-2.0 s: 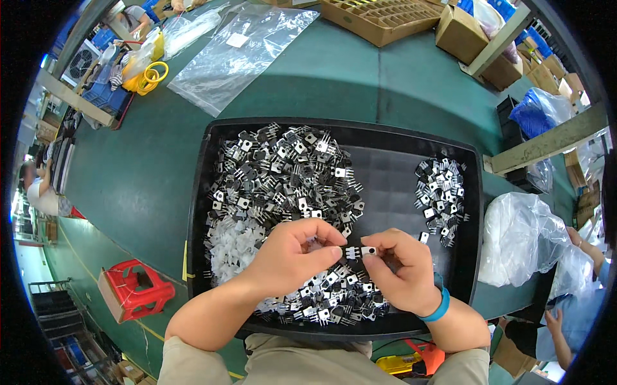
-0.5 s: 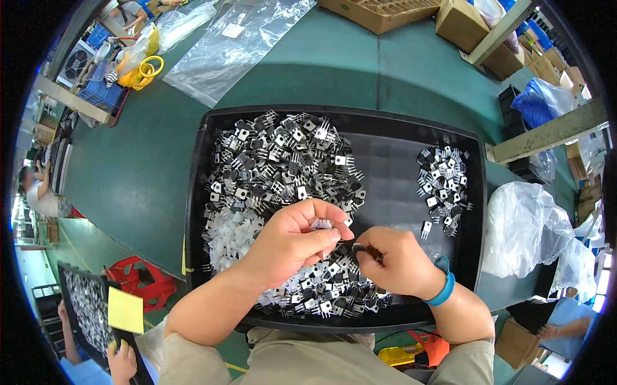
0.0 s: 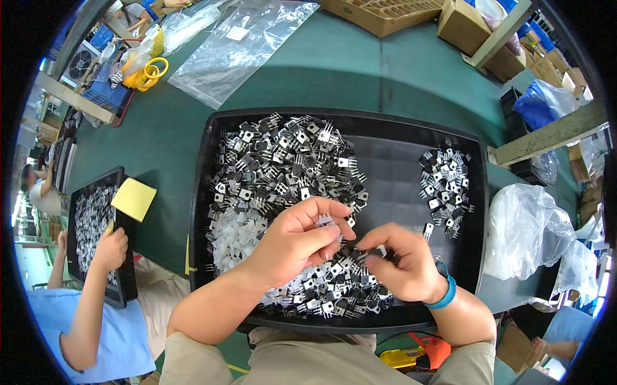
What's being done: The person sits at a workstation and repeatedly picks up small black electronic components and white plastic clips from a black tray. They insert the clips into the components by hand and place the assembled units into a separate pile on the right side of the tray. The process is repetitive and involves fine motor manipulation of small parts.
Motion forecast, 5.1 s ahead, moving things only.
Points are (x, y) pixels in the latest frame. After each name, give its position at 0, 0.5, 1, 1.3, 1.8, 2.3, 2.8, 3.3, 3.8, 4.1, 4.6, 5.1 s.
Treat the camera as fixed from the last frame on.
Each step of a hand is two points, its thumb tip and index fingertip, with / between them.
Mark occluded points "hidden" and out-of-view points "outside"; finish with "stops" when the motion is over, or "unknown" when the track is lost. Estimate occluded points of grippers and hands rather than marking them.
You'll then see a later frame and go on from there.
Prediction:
white plastic clip: (328, 222) (340, 226) (345, 242) (343, 243) (357, 250) hidden hidden hidden hidden hidden hidden hidden
black three-pin component: hidden hidden hidden hidden hidden hidden hidden (371, 238) (366, 245) (367, 245) (360, 252) hidden
white plastic clip: hidden hidden hidden hidden hidden hidden (333, 219) (346, 234) (351, 239) (353, 243) (348, 252) hidden
left hand: (335, 228)/(346, 214) (341, 231)/(348, 215) (345, 236)/(353, 221) (345, 235)/(351, 224) (357, 252)/(354, 252) (332, 236)/(349, 215) (335, 221)/(344, 211) (343, 235)/(353, 232) (345, 241)/(355, 237) (346, 245)/(351, 244) (346, 257)/(347, 256) (327, 233)/(347, 217)
right hand: (370, 260)/(363, 241) (363, 268)/(363, 249) (363, 259)/(365, 242) (364, 259)/(363, 243) (372, 257)/(376, 244) (385, 225)/(383, 217) (361, 264)/(363, 251) (374, 248)/(376, 233) (368, 253)/(367, 241) (371, 254)/(370, 239) (364, 261)/(360, 243) (360, 255)/(355, 241)

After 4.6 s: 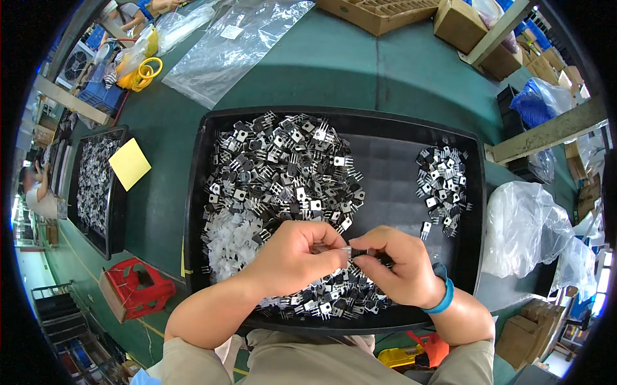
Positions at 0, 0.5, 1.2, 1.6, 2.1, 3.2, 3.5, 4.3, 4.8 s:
black three-pin component: hidden hidden hidden hidden hidden (364, 244) (362, 246) (355, 255) hidden
white plastic clip: hidden (325, 226) (343, 230) (341, 228) (343, 231) (346, 243) (348, 245) (345, 256) hidden
left hand: (344, 258)/(345, 257) (324, 233)/(345, 217) (335, 229)/(346, 228) (335, 229)/(345, 211) (336, 232)/(345, 214) (345, 244)/(348, 219) (343, 244)/(349, 227) (339, 259)/(341, 257) (313, 245)/(326, 203)
right hand: (362, 261)/(358, 243) (357, 256)/(353, 241) (364, 255)/(361, 246) (359, 249)/(355, 235) (361, 254)/(374, 239) (363, 252)/(364, 239) (365, 255)/(364, 244) (358, 263)/(354, 242) (368, 239)/(373, 239)

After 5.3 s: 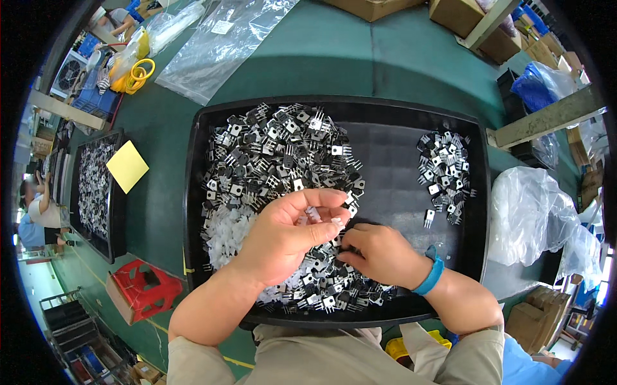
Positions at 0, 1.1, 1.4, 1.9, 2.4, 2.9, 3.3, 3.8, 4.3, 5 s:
black three-pin component: hidden (376, 229) (367, 231) (359, 235) (365, 237) (370, 237) hidden hidden hidden hidden
white plastic clip: (336, 222) (347, 226) (347, 234) (349, 236) (350, 240) (361, 241) hidden hidden hidden hidden
white plastic clip: hidden hidden hidden hidden hidden hidden hidden (340, 226) (343, 225) (353, 236)
left hand: (333, 227)/(340, 202) (344, 232)/(353, 218) (345, 241)/(350, 231) (347, 241)/(349, 236) (344, 245)/(343, 246) (343, 246)/(344, 246) (323, 230)/(333, 205) (334, 219)/(345, 211) (340, 229)/(349, 219) (348, 238)/(353, 238)
right hand: (346, 257)/(351, 247) (380, 237)/(375, 222) (377, 238)/(372, 226) (371, 240)/(361, 233) (367, 247)/(360, 232) (387, 207)/(351, 224) (368, 238)/(364, 222) (360, 256)/(360, 246) (381, 232)/(378, 216) (382, 241)/(380, 228)

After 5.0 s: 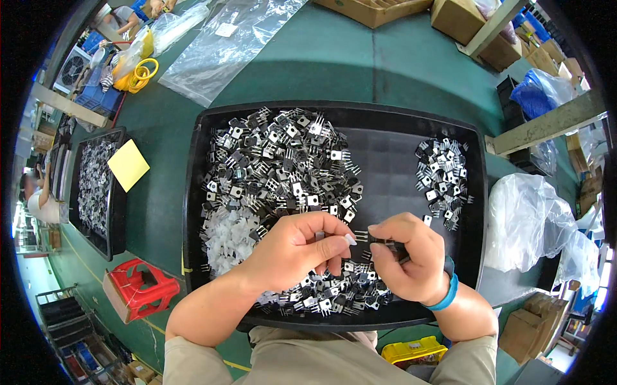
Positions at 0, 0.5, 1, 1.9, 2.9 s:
black three-pin component: (374, 237) (367, 240) (360, 247) hidden hidden
white plastic clip: hidden hidden hidden (323, 215) (342, 233)
left hand: (345, 241)/(350, 242) (345, 241)/(350, 241) (342, 253)/(342, 253) (322, 217)/(334, 202) (334, 229)/(351, 223)
right hand: (378, 245)/(377, 232) (373, 249)/(370, 237) (364, 254)/(359, 242) (391, 233)/(392, 216) (365, 250)/(364, 237)

